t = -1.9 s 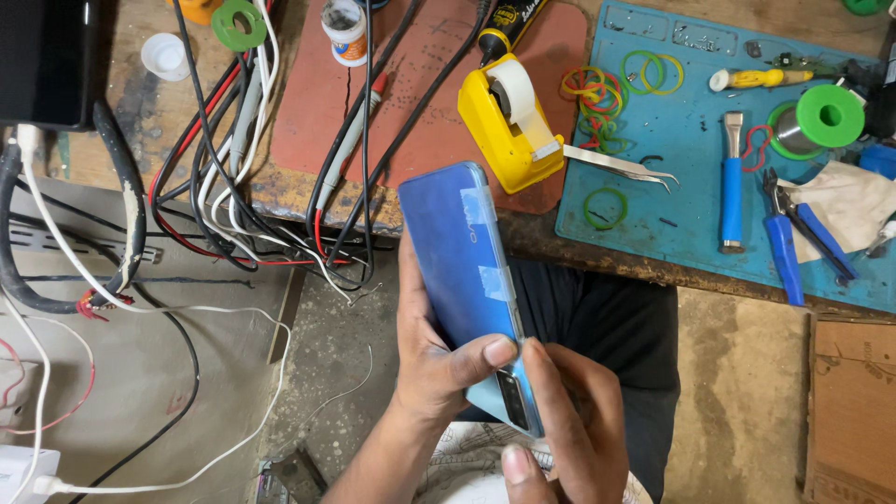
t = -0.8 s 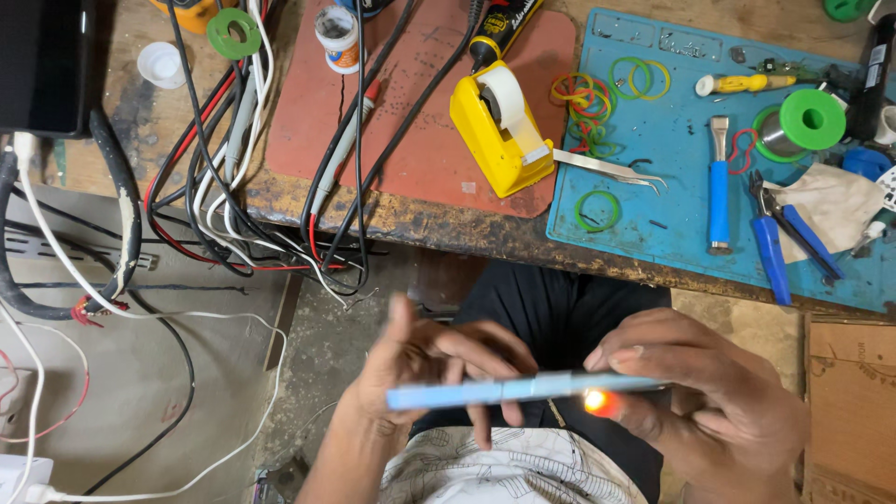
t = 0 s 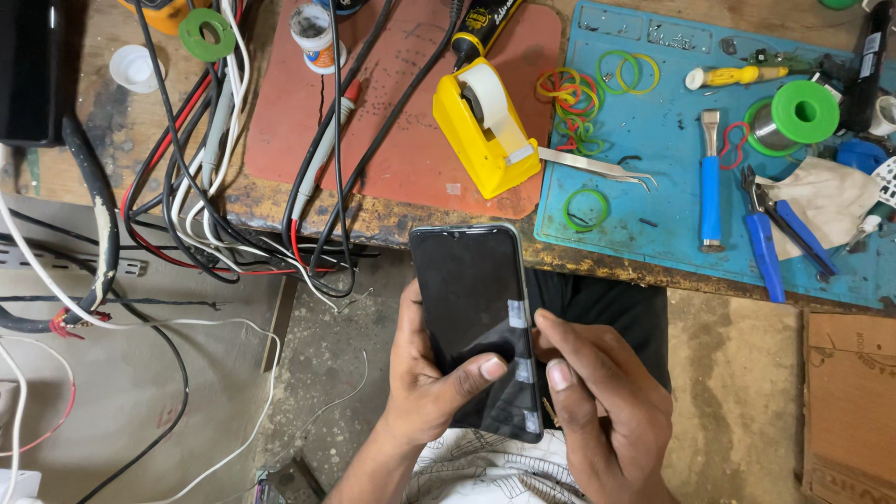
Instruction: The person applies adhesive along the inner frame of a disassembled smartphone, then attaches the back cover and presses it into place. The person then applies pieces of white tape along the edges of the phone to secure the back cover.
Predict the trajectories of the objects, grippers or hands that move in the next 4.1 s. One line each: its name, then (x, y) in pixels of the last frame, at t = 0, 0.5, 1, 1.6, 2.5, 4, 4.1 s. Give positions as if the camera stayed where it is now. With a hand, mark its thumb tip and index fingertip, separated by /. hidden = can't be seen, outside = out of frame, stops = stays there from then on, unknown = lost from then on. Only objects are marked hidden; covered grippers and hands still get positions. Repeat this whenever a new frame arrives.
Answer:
blue smartphone: (476, 329) (473, 342) (471, 358) (489, 339) (469, 328) (434, 210) (435, 211)
left hand: (501, 361)/(454, 269) (503, 384)/(450, 269) (461, 383)/(488, 256) (516, 382)/(471, 259) (506, 359)/(428, 245) (421, 193)/(447, 131) (420, 192)/(447, 130)
right hand: (561, 363)/(551, 318) (553, 407)/(548, 343) (533, 443)/(522, 385) (533, 391)/(536, 346) (525, 423)/(532, 364) (538, 128)/(530, 148) (532, 129)/(524, 151)

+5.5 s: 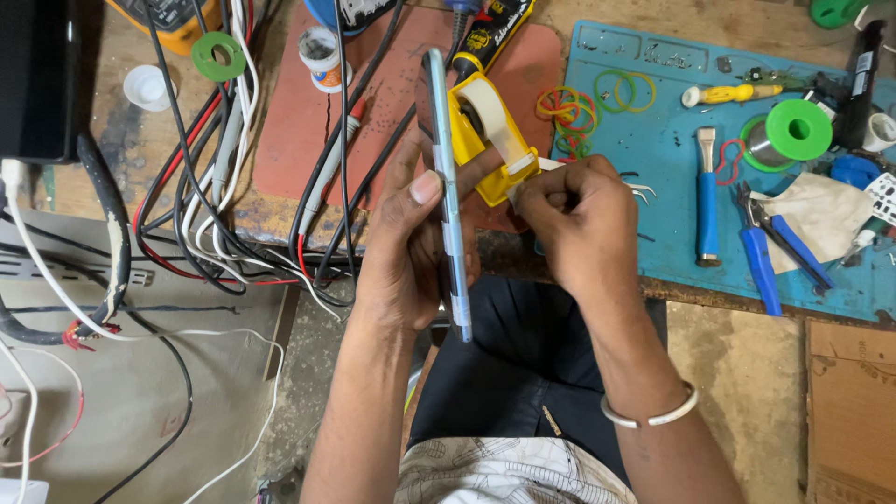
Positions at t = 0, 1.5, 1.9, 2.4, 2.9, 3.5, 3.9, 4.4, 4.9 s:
blue smartphone: (447, 199) (504, 297) (507, 380) (503, 406) (504, 452) (468, 347) (478, 284) (489, 288) (488, 287)
piece of white tape: (515, 192) (582, 322) (561, 374) (541, 380) (536, 415) (506, 376) hidden hidden hidden
left hand: (431, 173)/(437, 113) (556, 321)/(496, 280) (534, 359)/(544, 338) (513, 361)/(544, 376) (513, 382)/(538, 414) (514, 364)/(485, 249) (542, 307)/(480, 159) (558, 313)/(486, 137) (556, 311)/(485, 139)
right hand: (529, 190)/(533, 197) (596, 352)/(641, 150) (595, 406)/(651, 200) (561, 417)/(610, 233) (542, 451)/(547, 370) (613, 151)/(578, 149) (526, 120)/(531, 149) (542, 142)/(544, 154) (532, 178)/(532, 181)

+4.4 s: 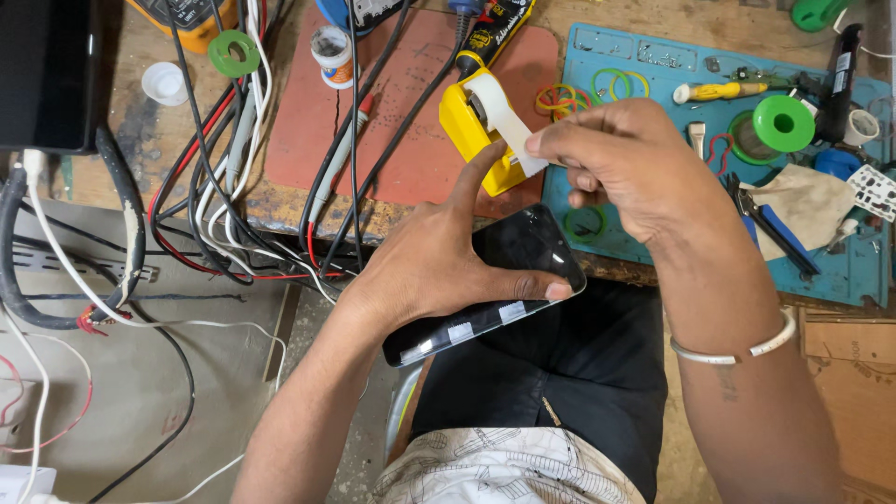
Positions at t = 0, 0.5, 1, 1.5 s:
blue smartphone: (490, 280) (489, 279) (485, 354) (528, 320)
piece of white tape: (529, 158) (540, 155) (569, 180) (664, 197)
left hand: (558, 302)/(487, 136) (555, 299)/(487, 138) (452, 245)/(555, 300) (543, 325)/(502, 245)
right hand: (541, 141)/(542, 153) (531, 177)/(531, 180) (537, 297)/(571, 187) (577, 300)/(664, 212)

